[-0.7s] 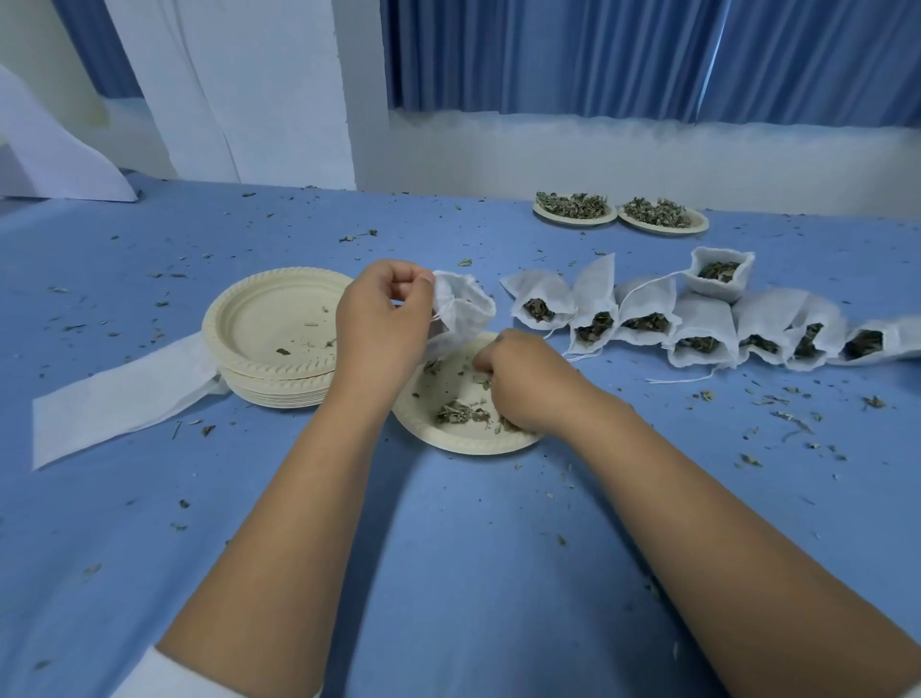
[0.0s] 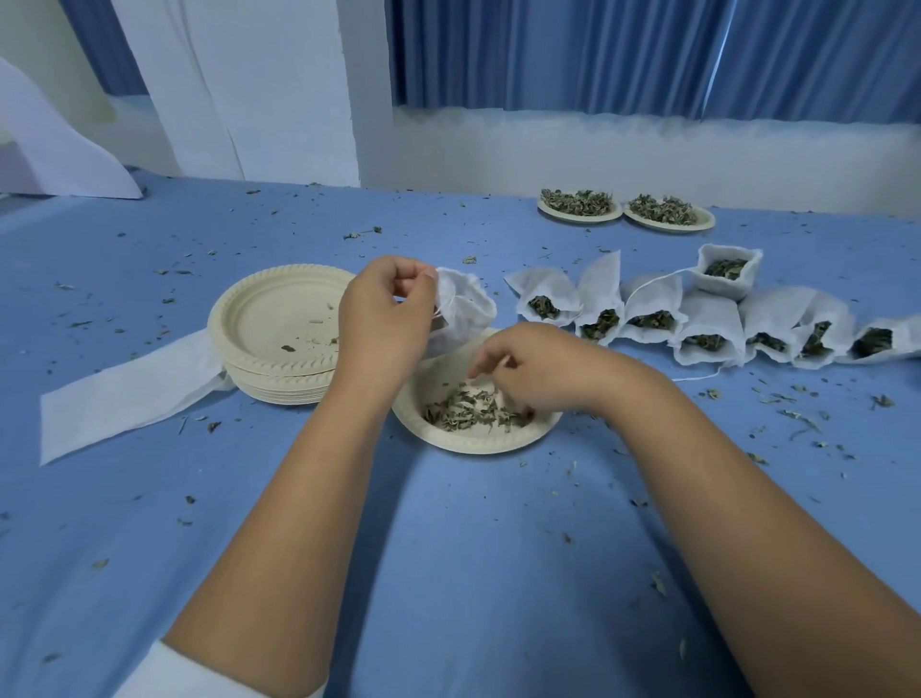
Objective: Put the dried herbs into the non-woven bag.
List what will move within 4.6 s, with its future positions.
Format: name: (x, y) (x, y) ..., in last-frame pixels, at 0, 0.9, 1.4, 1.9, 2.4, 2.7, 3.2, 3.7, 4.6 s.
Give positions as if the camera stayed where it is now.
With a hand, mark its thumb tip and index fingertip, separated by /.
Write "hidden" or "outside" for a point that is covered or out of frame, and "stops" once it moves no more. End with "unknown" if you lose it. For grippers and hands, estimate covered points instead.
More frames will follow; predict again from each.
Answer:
white non-woven drawstring bag: (458, 307) (462, 307) (478, 329) (466, 331) (473, 330) (473, 324) (473, 324) (464, 319) (478, 330)
bunch of dried herbs: (475, 410) (500, 347) (491, 303) (486, 319) hidden hidden hidden hidden hidden
small clump of dried herbs: hidden (492, 424) (492, 424) (492, 424) (492, 424) (492, 424) (492, 424) (492, 424) (492, 316)
left hand: (423, 271)/(434, 275) (425, 273)/(436, 276) (465, 287)/(473, 299) (445, 287)/(457, 293) (459, 282)/(464, 289) (450, 281)/(458, 287) (452, 283)/(459, 290) (429, 279)/(439, 284) (456, 284)/(461, 290)
right hand: (497, 371)/(464, 383) (489, 344)/(480, 338) (494, 281)/(492, 267) (476, 325)/(462, 310) (478, 320)/(467, 310) (475, 323)/(488, 310) (488, 306)/(492, 290) (489, 330)/(503, 323) (488, 306)/(490, 291)

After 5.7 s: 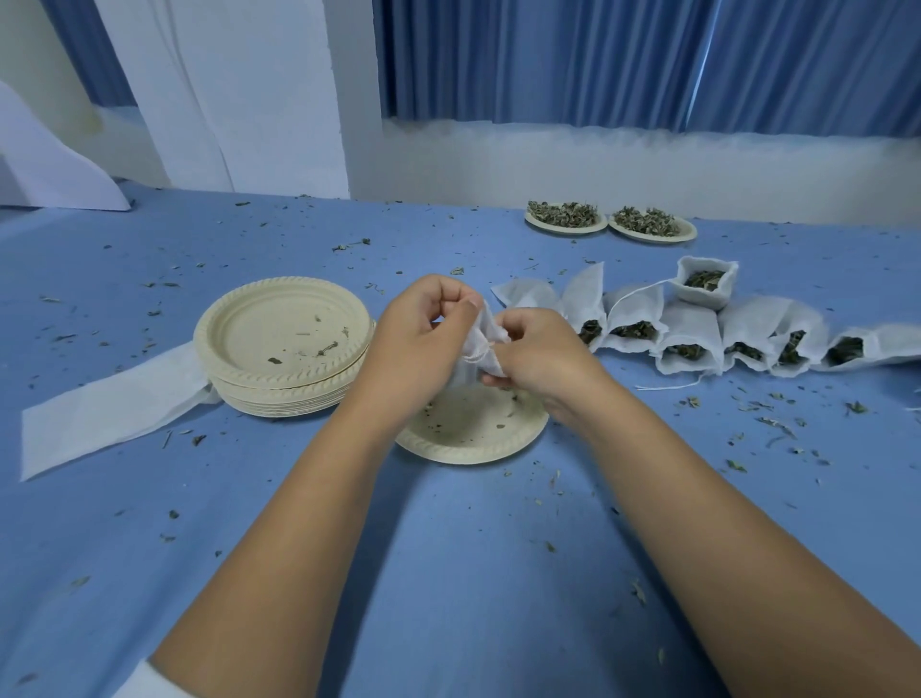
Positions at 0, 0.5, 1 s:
white non-woven drawstring bag: (479, 343) (486, 347) (496, 333)
right hand: (469, 353)/(474, 353) (467, 358)/(463, 350) (482, 292)/(473, 308)

